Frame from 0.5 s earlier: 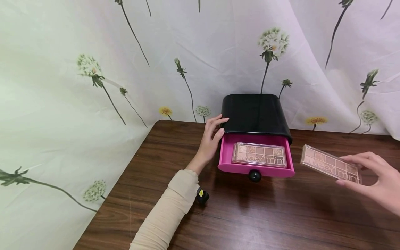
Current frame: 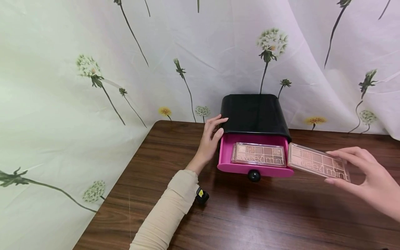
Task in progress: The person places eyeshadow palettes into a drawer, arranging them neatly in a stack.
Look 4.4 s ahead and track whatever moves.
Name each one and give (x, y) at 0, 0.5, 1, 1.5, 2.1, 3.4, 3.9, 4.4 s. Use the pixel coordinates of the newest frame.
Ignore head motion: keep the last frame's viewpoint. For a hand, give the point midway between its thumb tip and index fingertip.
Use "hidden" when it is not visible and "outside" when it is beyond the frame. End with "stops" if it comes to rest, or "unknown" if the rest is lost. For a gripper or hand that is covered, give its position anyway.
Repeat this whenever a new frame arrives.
clear-cased eyeshadow palette: (319, 163) (292, 158) (274, 155) (266, 156) (264, 157) stops
right hand: (319, 169) (293, 162) (274, 157) (265, 157) (266, 155) (275, 173) (253, 186) (247, 180)

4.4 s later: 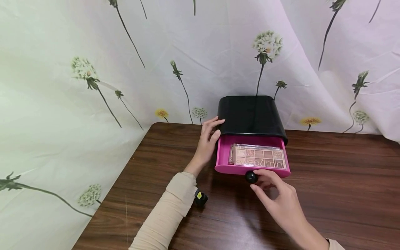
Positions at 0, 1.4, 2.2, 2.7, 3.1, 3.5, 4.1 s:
clear-cased eyeshadow palette: (260, 158) (259, 150) (258, 146) (258, 144) (258, 142) (257, 139) hidden
pink drawer with black knob: (252, 160) (252, 156) (252, 153) (252, 151) (252, 148) (252, 145) (251, 142)
right hand: (245, 181) (245, 171) (244, 166) (244, 164) (244, 158) (244, 154) (243, 149)

